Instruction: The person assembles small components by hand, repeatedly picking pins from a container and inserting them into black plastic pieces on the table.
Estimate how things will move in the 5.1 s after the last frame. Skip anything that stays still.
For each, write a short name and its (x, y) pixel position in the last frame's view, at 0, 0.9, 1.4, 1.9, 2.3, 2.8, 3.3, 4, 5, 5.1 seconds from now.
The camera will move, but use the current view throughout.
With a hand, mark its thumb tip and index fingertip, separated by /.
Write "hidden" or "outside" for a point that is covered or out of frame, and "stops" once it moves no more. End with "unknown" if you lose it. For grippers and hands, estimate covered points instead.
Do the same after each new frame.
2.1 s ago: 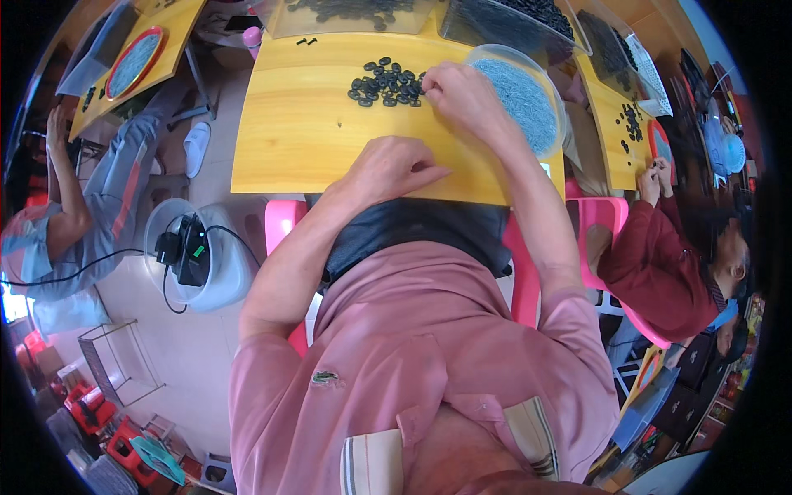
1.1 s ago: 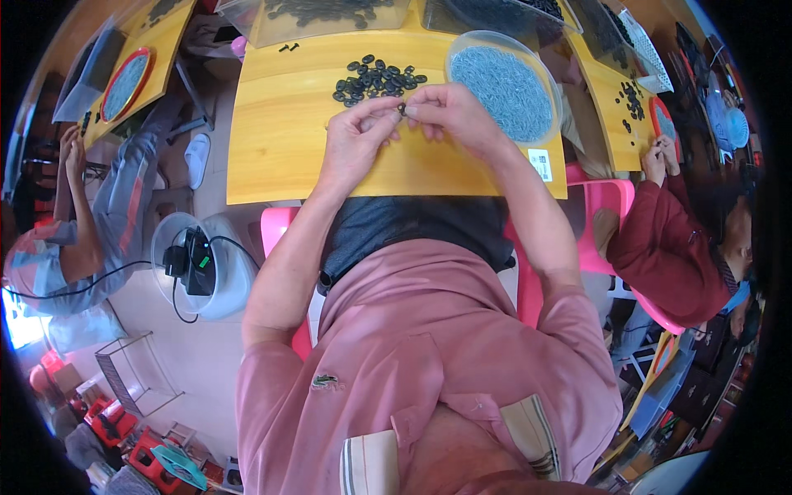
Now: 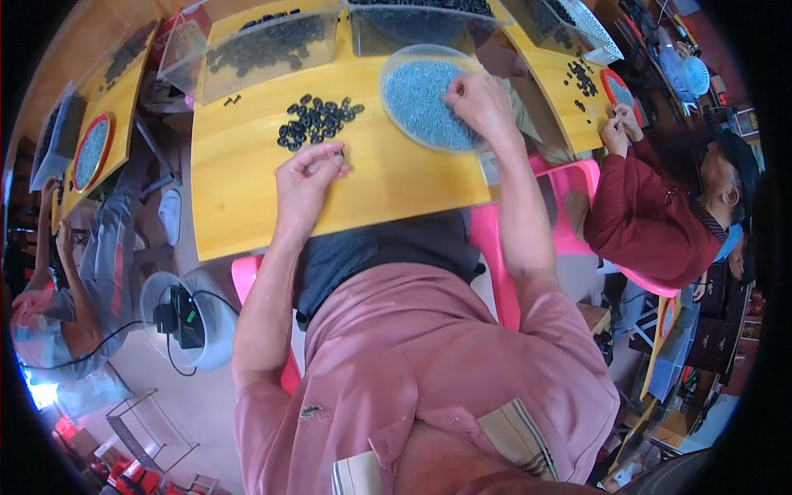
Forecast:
small black plastic insert: (339, 153) (341, 158) (339, 156) (343, 152) (342, 152) (347, 156) (301, 136) (319, 141) (331, 145) (331, 147)
small metal spring pin: hidden hidden (424, 86) (349, 146) (345, 150) hidden hidden hidden hidden hidden
black oval plastic shell: hidden hidden hidden hidden hidden hidden hidden (340, 154) (344, 138) (346, 138)
left hand: (339, 159)/(341, 148) (339, 161)/(341, 151) (336, 158)/(337, 149) (339, 156)/(338, 145) (338, 155)/(338, 145) (342, 158)/(339, 148) (300, 141)/(296, 131) (312, 145)/(310, 135) (324, 151)/(324, 142) (324, 149)/(326, 141)
right hand: (450, 94)/(455, 90) (454, 93)/(453, 93) (429, 87)/(424, 88) (355, 144)/(351, 143) (351, 147)/(350, 146) (348, 151)/(351, 149) (343, 129)/(345, 124) (348, 153)/(348, 144) (351, 140)/(345, 135) (353, 138)/(346, 130)

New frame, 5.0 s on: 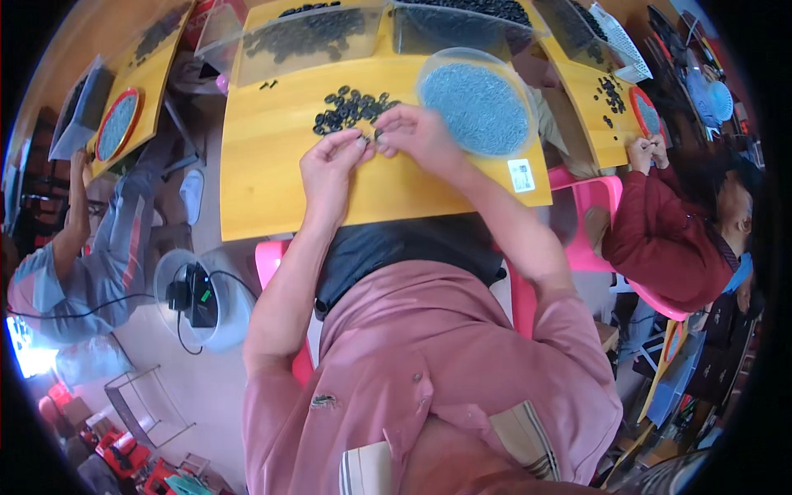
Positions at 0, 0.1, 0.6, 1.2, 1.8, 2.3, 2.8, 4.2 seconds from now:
black oval plastic shell: (377, 134) (380, 133) (377, 139) (374, 141) (372, 142) (379, 146) (383, 157) hidden
left hand: (357, 144)/(358, 136) (358, 142)/(360, 135) (359, 145)/(361, 136) (363, 147)/(364, 139) (363, 147)/(363, 140) (376, 155)/(373, 137) (391, 167)/(383, 147) (274, 124)/(285, 118)
right hand: (384, 136)/(379, 130) (387, 134)/(380, 125) (385, 137)/(377, 131) (383, 139)/(377, 134) (380, 142)/(376, 137) (388, 140)/(381, 129) (387, 152)/(379, 138) (361, 108)/(357, 105)

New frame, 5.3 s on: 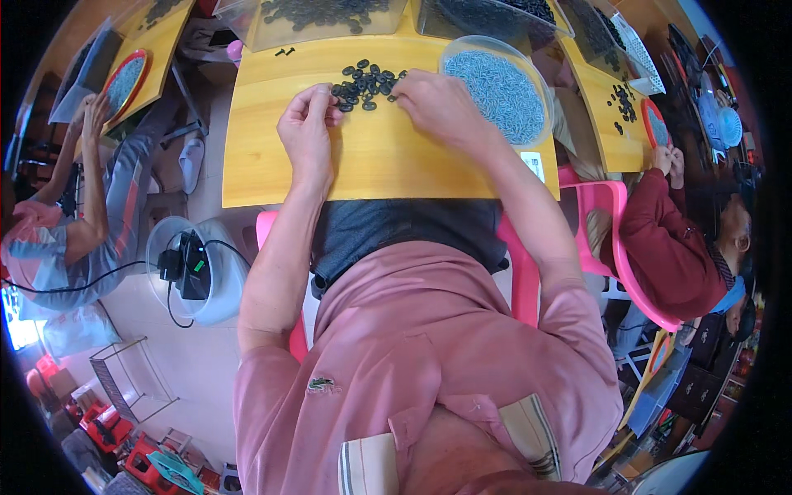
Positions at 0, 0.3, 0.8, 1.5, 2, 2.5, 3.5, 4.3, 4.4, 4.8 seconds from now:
small black plastic insert: (392, 98) (389, 103) (384, 112) (390, 119) (383, 115) (385, 117) (388, 119) stops
left hand: (324, 87)/(331, 87) (331, 87)/(338, 85) (380, 115)/(381, 107) (384, 117)/(386, 113) stops
right hand: (406, 96)/(404, 92) (402, 94)/(402, 94) (392, 111)/(390, 110) (409, 116)/(407, 112) (503, 106)/(503, 101) (500, 93)/(502, 92) (504, 90)/(503, 94) (412, 109)/(406, 108) (409, 112)/(405, 111) (406, 113)/(402, 114)

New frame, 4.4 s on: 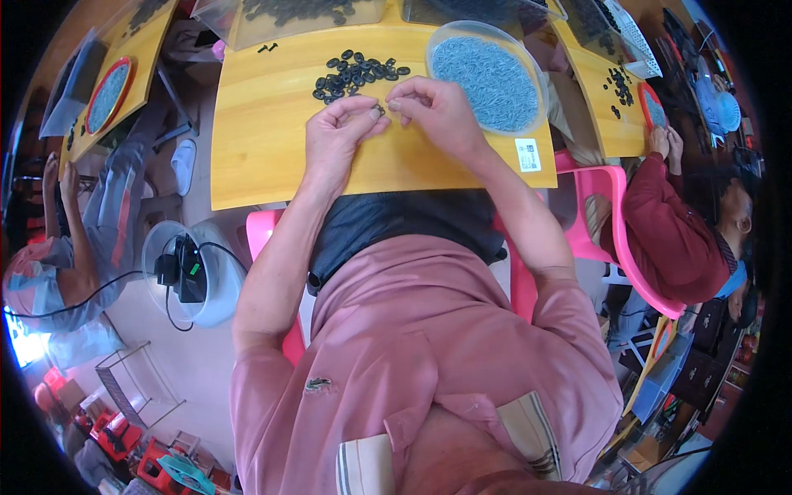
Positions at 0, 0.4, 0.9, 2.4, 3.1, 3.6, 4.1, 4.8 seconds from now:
small black plastic insert: (380, 110) (380, 110) (382, 110) (329, 86) (357, 98) (375, 112) stops
black oval plastic shell: hidden hidden hidden (357, 119) (374, 109) (389, 106) stops
left hand: (373, 111)/(373, 103) (374, 113)/(374, 102) (376, 113)/(375, 104) (325, 90)/(319, 81) (351, 102)/(349, 91) (368, 112)/(369, 103) stops
right hand: (396, 103)/(392, 102) (393, 104)/(390, 106) (391, 106)/(389, 106) (363, 123)/(360, 113) (381, 116)/(377, 106) (397, 108)/(389, 100) stops

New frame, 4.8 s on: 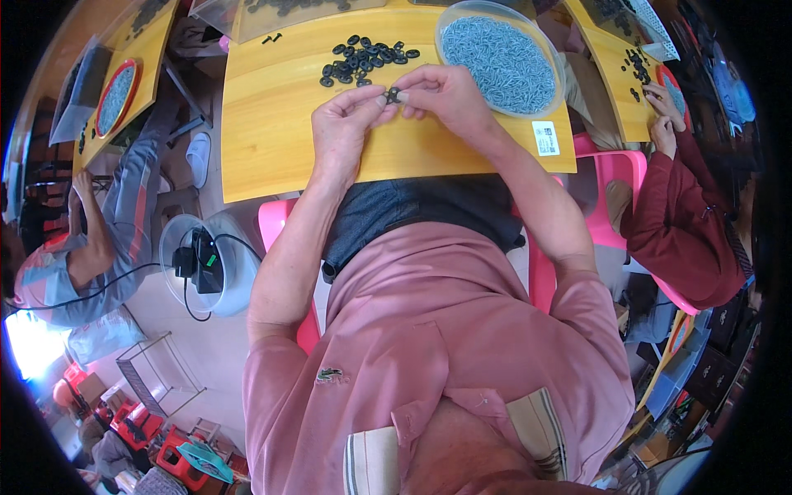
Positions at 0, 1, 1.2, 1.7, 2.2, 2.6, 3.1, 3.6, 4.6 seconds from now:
black oval plastic shell: (394, 94) (393, 92) (392, 91) (396, 90) (393, 95) (394, 93) (395, 93) (396, 96) (398, 114)
left hand: (380, 99)/(381, 90) (377, 95)/(380, 88) (377, 95)/(381, 89) (380, 96)/(386, 91) (385, 103)/(384, 91) (381, 98)/(383, 89) (381, 99)/(383, 91) (389, 101)/(387, 93) (413, 124)/(400, 109)
right hand: (405, 93)/(397, 89) (404, 96)/(399, 86) (404, 94)/(400, 83) (406, 91)/(405, 81) (405, 97)/(400, 86) (408, 93)/(401, 87) (406, 92)/(400, 88) (408, 93)/(401, 89) (407, 111)/(406, 101)

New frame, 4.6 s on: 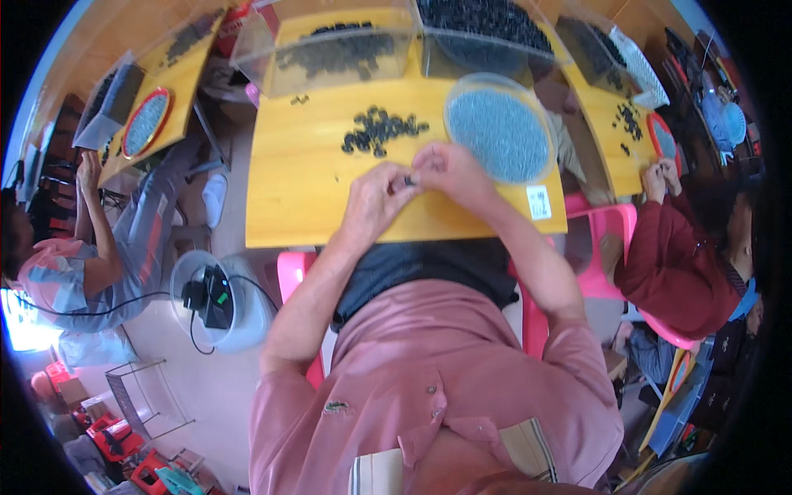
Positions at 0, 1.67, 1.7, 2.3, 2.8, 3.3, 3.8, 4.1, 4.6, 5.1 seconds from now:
black oval plastic shell: hidden (396, 149) (396, 150) (397, 171) stops
small black plastic insert: hidden hidden hidden (350, 147) (348, 143) (374, 154) (372, 161) (370, 166) (367, 169) (364, 171)
left hand: (421, 190)/(410, 176) (382, 153)/(385, 143) (385, 155)/(387, 144) (349, 145)/(344, 135) (353, 150)/(346, 141) (365, 163)/(369, 150) (372, 163)/(369, 157) (369, 167)/(361, 165) (368, 175)/(360, 170) (358, 180)/(353, 169)
right hand: (416, 178)/(416, 169) (405, 147)/(401, 156) (405, 148)/(402, 158) (408, 168)/(409, 169) (411, 167)/(412, 167) (409, 167)/(410, 164) (440, 133)/(444, 129) (502, 101)/(504, 101) (511, 109)/(513, 107) (516, 122)/(516, 118)

